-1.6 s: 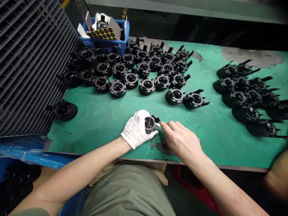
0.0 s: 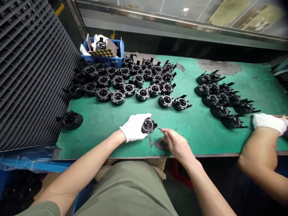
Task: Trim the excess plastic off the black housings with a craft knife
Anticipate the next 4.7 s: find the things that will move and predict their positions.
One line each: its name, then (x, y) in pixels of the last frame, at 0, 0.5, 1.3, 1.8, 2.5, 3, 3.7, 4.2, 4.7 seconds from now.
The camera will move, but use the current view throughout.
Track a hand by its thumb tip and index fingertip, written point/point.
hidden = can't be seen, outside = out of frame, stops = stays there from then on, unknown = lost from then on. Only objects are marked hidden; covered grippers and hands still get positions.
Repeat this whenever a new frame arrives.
round black plastic housing: (148, 125) (149, 126) (148, 126) (148, 126) (148, 125) (148, 125) (147, 130) (140, 129) (139, 121)
metal craft knife: (161, 130) (158, 124) (156, 124) (157, 124) (157, 124) (164, 116) (157, 122) (155, 119) (150, 121)
left hand: (148, 134)/(150, 116) (150, 135)/(153, 115) (150, 135)/(153, 116) (151, 135)/(153, 114) (150, 135)/(152, 115) (152, 137)/(152, 115) (145, 135)/(146, 119) (137, 131)/(139, 117) (142, 126)/(135, 111)
right hand: (164, 133)/(160, 130) (162, 125)/(158, 122) (164, 121)/(156, 121) (164, 122)/(158, 121) (165, 121)/(156, 121) (167, 118)/(163, 117) (156, 122)/(154, 125) (155, 120)/(151, 121) (150, 122)/(147, 123)

